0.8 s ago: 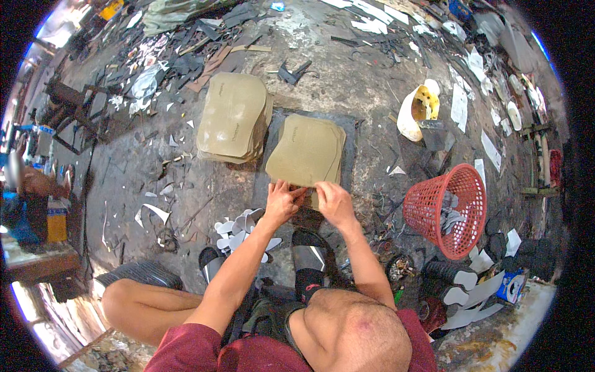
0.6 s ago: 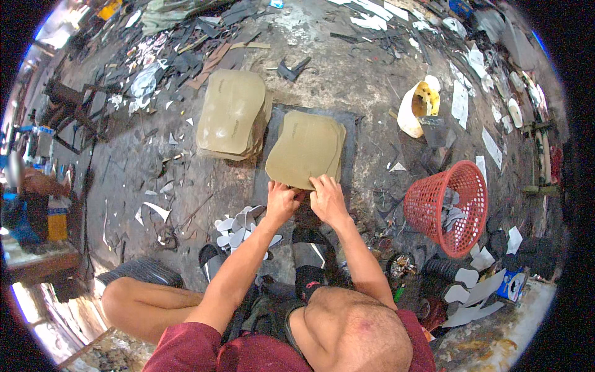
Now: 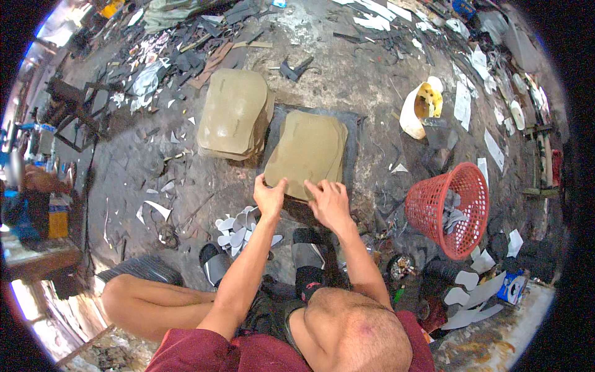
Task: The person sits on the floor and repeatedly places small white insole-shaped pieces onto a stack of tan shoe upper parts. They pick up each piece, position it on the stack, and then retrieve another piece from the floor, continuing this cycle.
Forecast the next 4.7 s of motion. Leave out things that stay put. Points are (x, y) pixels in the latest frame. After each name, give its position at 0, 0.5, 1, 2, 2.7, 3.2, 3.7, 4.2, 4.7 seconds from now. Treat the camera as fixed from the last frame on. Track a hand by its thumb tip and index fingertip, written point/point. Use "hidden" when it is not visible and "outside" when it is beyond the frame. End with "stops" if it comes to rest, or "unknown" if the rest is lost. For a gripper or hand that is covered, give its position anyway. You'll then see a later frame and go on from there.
tan shoe upper sheet: (302, 158) (311, 171) (290, 159) (228, 109) stops
tan shoe upper sheet: hidden (315, 131) (315, 131) (308, 160) (322, 138) (306, 157) (306, 157) (306, 157) (319, 126)
small white insole-shaped piece: hidden hidden hidden hidden hidden (257, 214) (276, 228) (297, 214) (312, 180)
left hand: (280, 177)/(271, 173) (296, 197)/(287, 185) (285, 170)/(266, 149) (308, 199)/(305, 178) (268, 213)/(258, 202) (256, 222)/(251, 211) (270, 218)/(269, 211) (294, 223)/(288, 208) (308, 190)/(308, 184)
right hand: (311, 200)/(312, 187) (326, 186)/(323, 173) (329, 177)/(328, 166) (329, 161)/(330, 162) (317, 170)/(318, 166) (267, 217)/(263, 204) (288, 227)/(286, 225) (300, 209)/(299, 197) (346, 159)/(346, 155)

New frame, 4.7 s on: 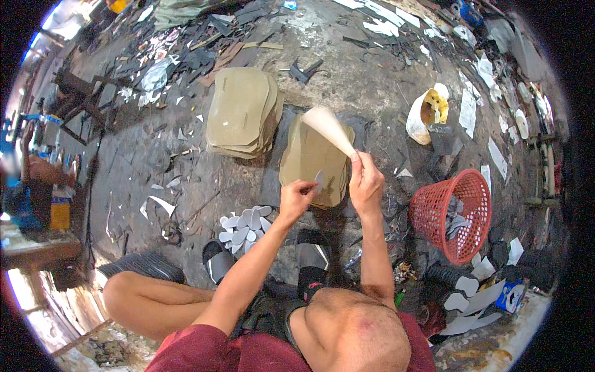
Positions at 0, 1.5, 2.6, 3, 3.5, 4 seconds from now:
tan shoe upper sheet: (327, 128) (310, 153) (314, 167) (245, 110) (235, 98) (234, 104)
tan shoe upper sheet: (311, 163) (311, 163) (311, 163) (311, 163) (311, 163) (295, 183)
left hand: (314, 191)/(314, 186) (314, 206)/(310, 199) (294, 195)/(284, 180) (245, 125)/(231, 106) (193, 66)/(203, 67) (252, 158)/(271, 133)
right hand: (353, 162)/(353, 158) (321, 193)/(322, 189) (330, 190)/(329, 174) (335, 184)/(337, 168) (327, 195)/(326, 185) (321, 186)/(329, 161)

